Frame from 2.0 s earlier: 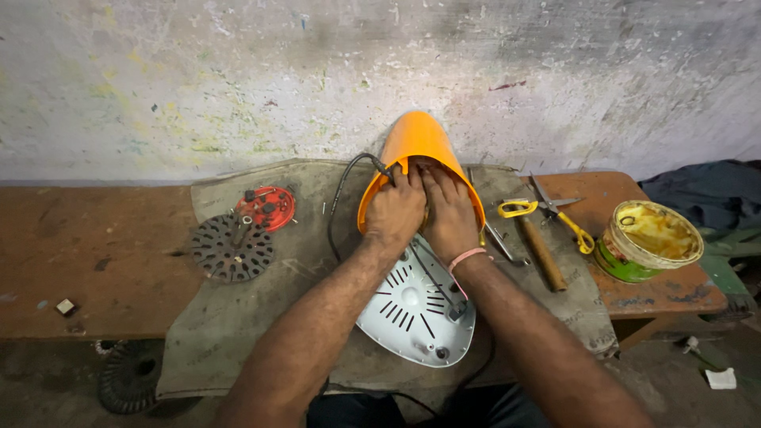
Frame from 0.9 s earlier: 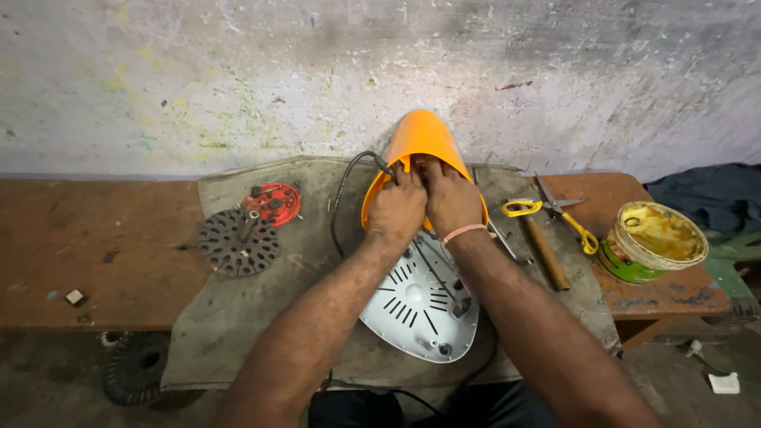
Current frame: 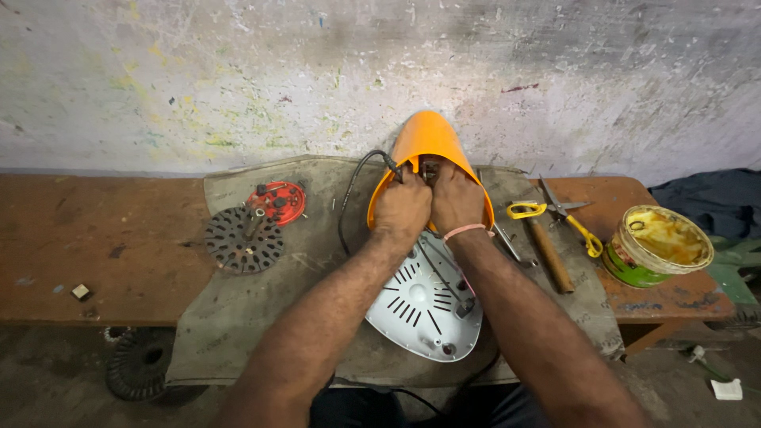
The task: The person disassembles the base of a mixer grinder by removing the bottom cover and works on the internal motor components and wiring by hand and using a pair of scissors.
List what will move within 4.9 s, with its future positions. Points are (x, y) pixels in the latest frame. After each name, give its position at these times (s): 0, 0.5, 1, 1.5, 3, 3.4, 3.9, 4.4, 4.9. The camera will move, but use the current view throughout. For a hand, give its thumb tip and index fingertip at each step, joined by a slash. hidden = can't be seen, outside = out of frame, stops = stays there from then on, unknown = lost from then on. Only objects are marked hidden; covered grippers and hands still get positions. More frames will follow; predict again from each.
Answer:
orange mixer grinder body: (428, 160) (425, 162) (427, 162) (430, 168) (436, 177) (444, 177) (439, 179) (440, 176) (425, 175)
left hand: (416, 191)/(408, 182) (416, 191)/(413, 180) (415, 191)/(407, 184) (421, 226)/(429, 197) (403, 223)/(399, 205) (425, 169)/(430, 146) (418, 149)/(416, 148) (395, 156)/(391, 150) (369, 189)/(365, 173)
right hand: (437, 180)/(449, 165) (430, 201)/(439, 180) (431, 207)/(437, 177) (460, 221)/(454, 204) (484, 237)/(498, 218) (482, 237)/(494, 218) (489, 238)/(500, 216) (499, 236)/(505, 207) (476, 220)/(485, 192)

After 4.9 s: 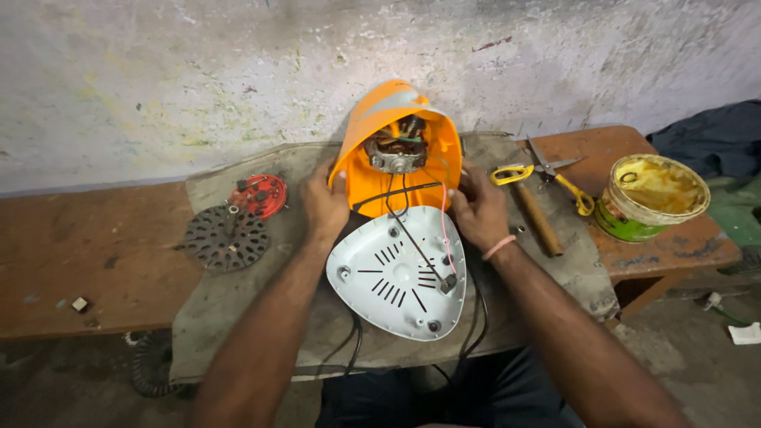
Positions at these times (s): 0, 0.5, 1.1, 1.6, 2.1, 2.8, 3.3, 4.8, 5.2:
orange mixer grinder body: (397, 150) (390, 149) (391, 150) (386, 153) (374, 151) (383, 153) stops
white vented bottom cover: (401, 272) (401, 272) (401, 272) (408, 278) (427, 261) stops
left hand: (343, 171)/(337, 156) (355, 203)/(344, 205) (360, 206)/(354, 210) (383, 221)/(384, 208) (368, 207)/(370, 195) (366, 210)/(368, 196) (368, 210)/(367, 193) (371, 210)/(371, 198) (371, 210)/(370, 199)
right hand: (454, 191)/(460, 161) (453, 158)/(446, 136) (452, 148)/(443, 130) (438, 144)/(420, 114) (406, 126)/(391, 108) (412, 263)/(405, 213) (406, 175)/(401, 145) (388, 144)/(384, 131) (386, 144)/(377, 131)

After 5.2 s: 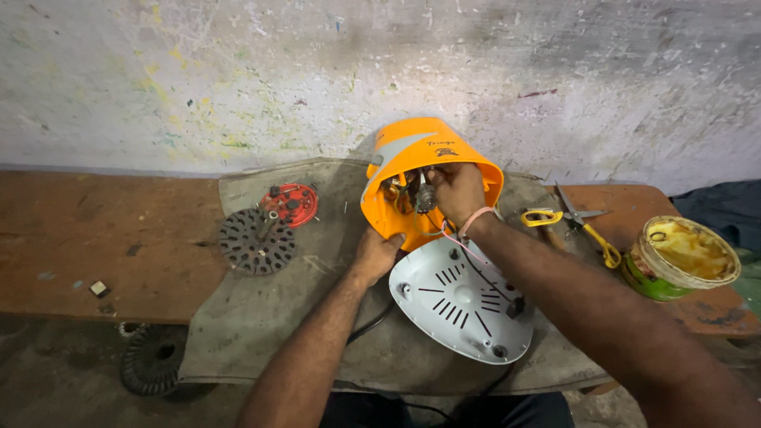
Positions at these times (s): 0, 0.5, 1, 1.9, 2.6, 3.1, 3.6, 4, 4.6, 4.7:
orange mixer grinder body: (427, 178) (426, 179) (426, 180) (427, 181) (422, 180) (406, 171) stops
left hand: (403, 235)/(403, 224) (401, 236)/(401, 223) (401, 236)/(400, 219) (401, 235)/(402, 221) (374, 227)/(361, 208) (422, 194)/(406, 160) (411, 182)/(406, 165) (410, 176)/(400, 168) stops
right hand: (431, 174)/(423, 161) (430, 174)/(426, 164) (429, 173)/(424, 166) (432, 171)/(425, 163) (427, 211)/(427, 186) (427, 229)/(423, 186) (425, 232)/(412, 178) (426, 226)/(417, 177) (431, 226)/(421, 179) (432, 221)/(421, 177)

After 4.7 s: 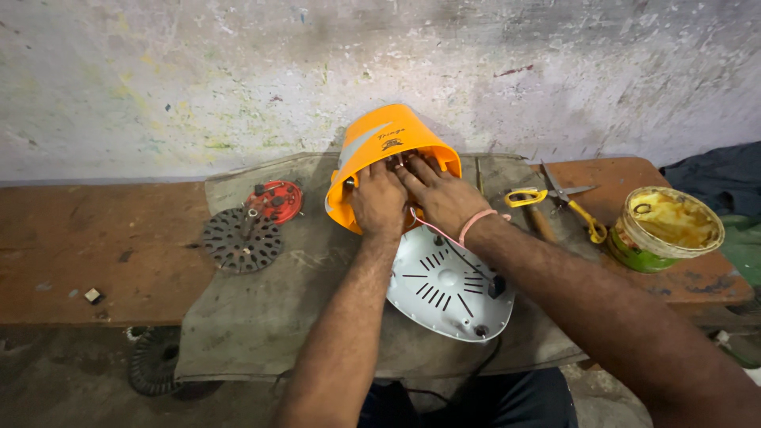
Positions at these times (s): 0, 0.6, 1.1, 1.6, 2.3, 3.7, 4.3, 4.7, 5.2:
orange mixer grinder body: (391, 162) (401, 157) (412, 157) (413, 158) (415, 168) stops
left hand: (390, 170)/(381, 153) (403, 160)/(395, 152) (416, 159)/(405, 147) (415, 168)/(411, 142) (371, 199)/(348, 172) (383, 215)/(359, 184) stops
right hand: (415, 209)/(401, 165) (424, 203)/(414, 162) (436, 200)/(426, 163) (441, 203)/(427, 159) (441, 201)/(430, 162) (424, 147)/(419, 140) (425, 159)/(412, 151) (412, 162)/(401, 141) (414, 162)/(407, 140)

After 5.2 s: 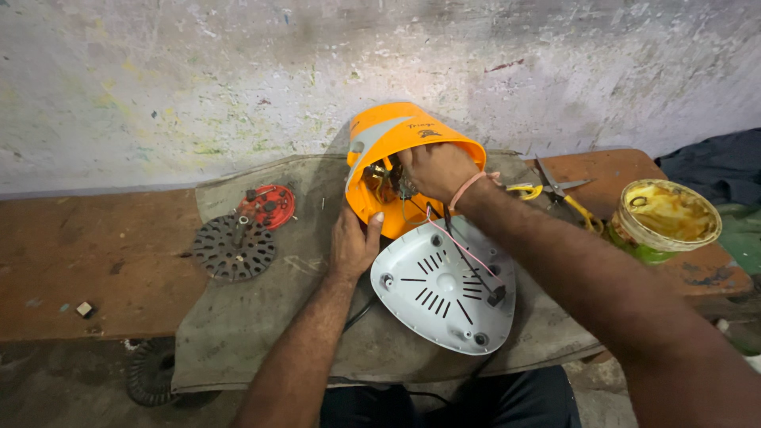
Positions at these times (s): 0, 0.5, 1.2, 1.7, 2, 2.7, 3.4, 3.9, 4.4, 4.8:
right hand: (410, 161)/(402, 139) (434, 160)/(432, 155) (418, 165)/(408, 155) (392, 163)/(386, 155) (430, 164)/(428, 146) (423, 152)/(417, 149) (428, 157)/(418, 145) (423, 157)/(411, 146) (414, 163)/(401, 145) (412, 159)/(409, 142)

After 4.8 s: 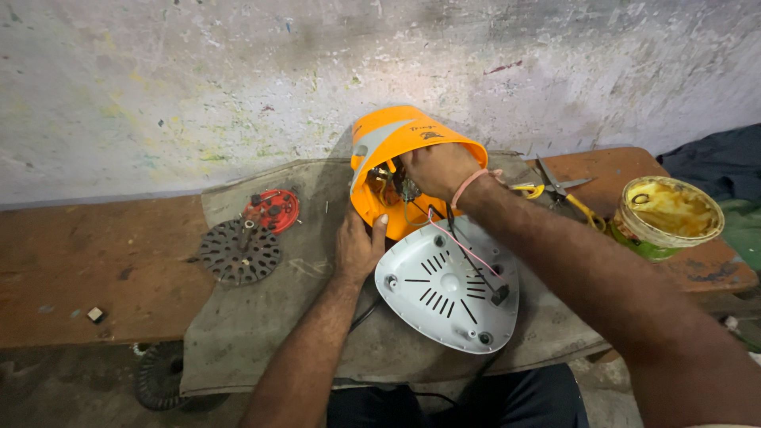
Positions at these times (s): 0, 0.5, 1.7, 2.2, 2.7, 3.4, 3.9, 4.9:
left hand: (384, 218)/(360, 193) (384, 220)/(362, 195) (381, 219)/(368, 203) (444, 194)/(431, 162) (460, 194)/(438, 143) (443, 190)/(405, 150) (447, 183)/(412, 140) (443, 176)/(413, 137)
right hand: (412, 162)/(409, 145) (421, 163)/(422, 142) (435, 180)/(435, 172) (477, 153)/(475, 133) (483, 160)/(478, 142) (485, 161)/(481, 145) stops

